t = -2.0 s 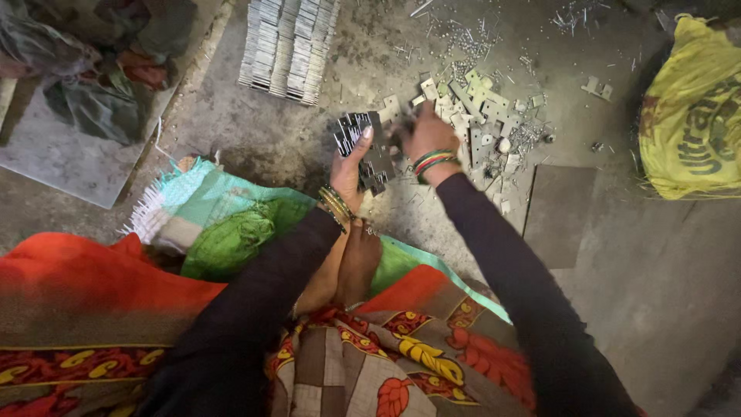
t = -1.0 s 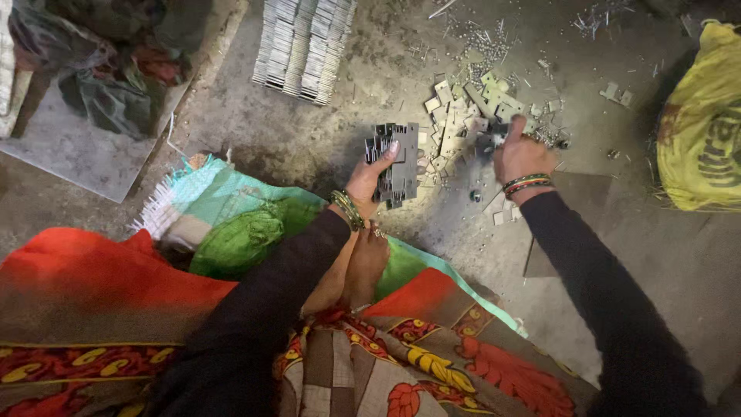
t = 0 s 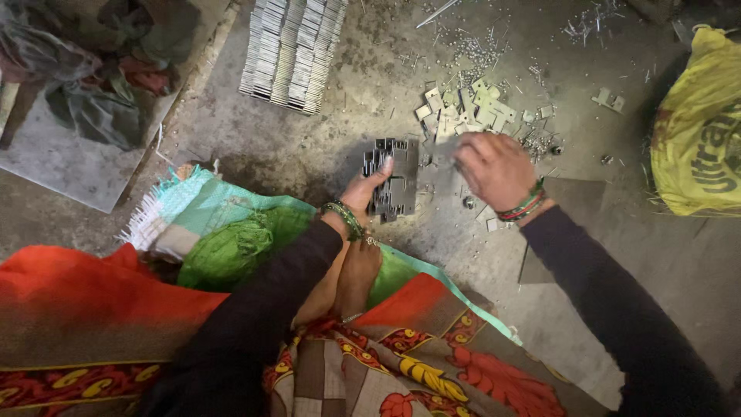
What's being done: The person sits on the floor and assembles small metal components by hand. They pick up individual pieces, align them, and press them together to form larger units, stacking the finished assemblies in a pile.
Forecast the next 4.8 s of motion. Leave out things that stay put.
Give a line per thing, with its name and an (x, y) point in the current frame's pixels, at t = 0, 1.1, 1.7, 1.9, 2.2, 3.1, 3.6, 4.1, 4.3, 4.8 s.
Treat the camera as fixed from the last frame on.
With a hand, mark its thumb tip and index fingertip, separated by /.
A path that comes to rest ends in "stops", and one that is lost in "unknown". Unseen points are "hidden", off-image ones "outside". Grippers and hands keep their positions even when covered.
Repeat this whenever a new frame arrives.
stack of metal hinge plates: (393, 177) (389, 167) (396, 173) (395, 172) (394, 170) (396, 169) (381, 154) (369, 148) (369, 149) (400, 167)
notched metal hinge plate: hidden hidden (466, 148) (457, 165) hidden hidden hidden hidden hidden hidden
notched metal hinge plate: hidden hidden hidden hidden hidden hidden (386, 89) (385, 75) (399, 78) hidden
left hand: (390, 162)/(395, 167) (380, 149)/(394, 157) (394, 158)/(400, 161) (394, 154)/(400, 156) (385, 152)/(397, 157) (390, 158)/(394, 163) (373, 144)/(384, 142) (362, 143)/(374, 137) (363, 143)/(373, 139) (377, 151)/(397, 156)
right hand: (462, 159)/(463, 149) (444, 148)/(466, 141) (467, 167)/(480, 140) (465, 174)/(473, 148) (449, 160)/(459, 131) (458, 151)/(467, 134) (474, 143)/(467, 124) (406, 91)/(377, 63) (403, 85)/(413, 69) (456, 109)/(444, 79)

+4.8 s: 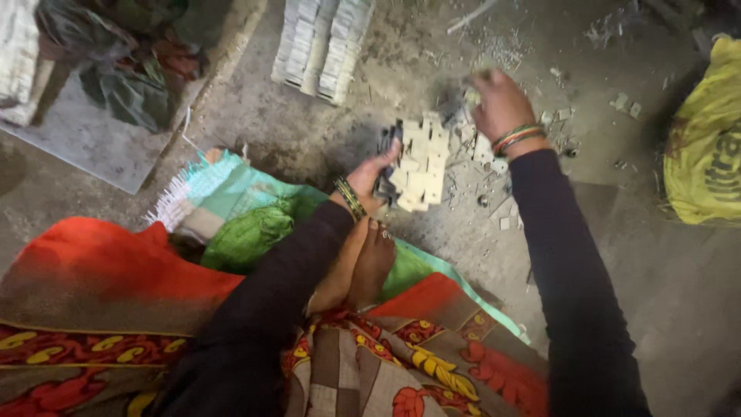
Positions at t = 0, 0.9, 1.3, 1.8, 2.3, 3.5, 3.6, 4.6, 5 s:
stack of metal hinge plates: (416, 162) (412, 155) (401, 149) (381, 131) (380, 127) (408, 146) stops
left hand: (395, 146)/(413, 152) (404, 147)/(412, 145) (391, 135)/(403, 136) (352, 107)/(386, 108) (352, 99)/(385, 97) (384, 121)/(408, 129) (383, 120)/(409, 129) (395, 126)/(411, 129) (394, 127)/(417, 131)
right hand: (475, 108)/(465, 77) (476, 167)/(479, 139) (458, 176)/(454, 157) (415, 143)/(413, 129) (414, 142)/(419, 118) (456, 110)/(476, 100) (470, 107)/(486, 99) (475, 94)/(486, 80) (456, 186)/(455, 160)

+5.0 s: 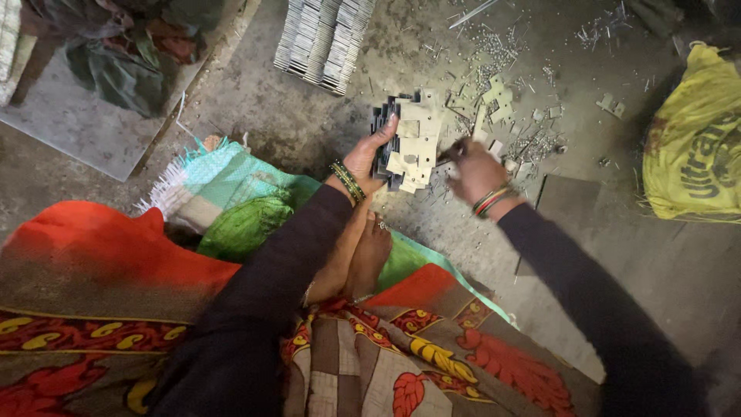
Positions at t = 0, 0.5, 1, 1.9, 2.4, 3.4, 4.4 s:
stack of metal hinge plates: (406, 141) (402, 137) (404, 139) (406, 143) (404, 140) (398, 139) (393, 130)
left hand: (392, 120)/(413, 124) (386, 117)/(406, 121) (388, 119)/(410, 125) (386, 126)/(406, 133) (382, 123)/(399, 131) (369, 122)/(397, 129) (365, 113)/(392, 118)
right hand: (449, 181)/(448, 154) (467, 192)/(468, 175) (504, 147)/(518, 116) (471, 145)/(478, 127) (492, 136)/(510, 136) (473, 109)/(496, 93) (474, 116)/(480, 88)

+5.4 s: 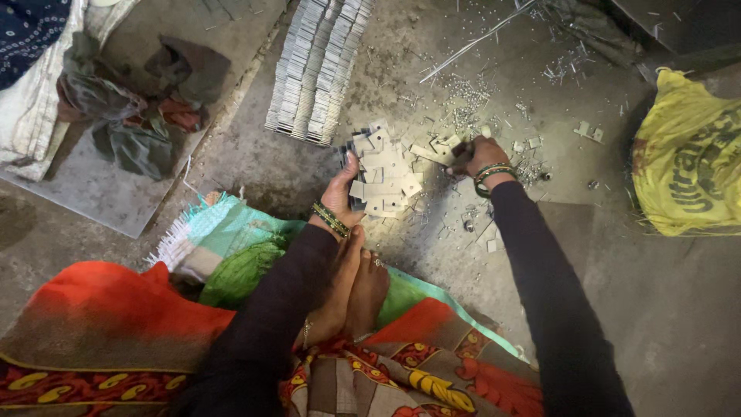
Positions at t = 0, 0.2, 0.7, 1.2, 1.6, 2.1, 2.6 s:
stack of metal hinge plates: (380, 171) (382, 170) (371, 161) (355, 151) (349, 153) (355, 172) (374, 163)
notched metal hinge plate: (449, 151) (456, 156) (414, 221) (377, 213) (487, 138) (417, 85) (481, 216)
left hand: (350, 154)/(377, 153) (351, 151)/(379, 151) (337, 146)/(367, 146) (317, 140)/(352, 131) (311, 140)/(348, 133) (317, 157)/(345, 151) (340, 148)/(381, 143)
right hand: (446, 170)/(470, 146) (462, 166)/(479, 155) (419, 232)/(431, 219) (371, 213)/(387, 205) (477, 142)/(495, 142) (413, 81)/(427, 86) (482, 214)/(485, 205)

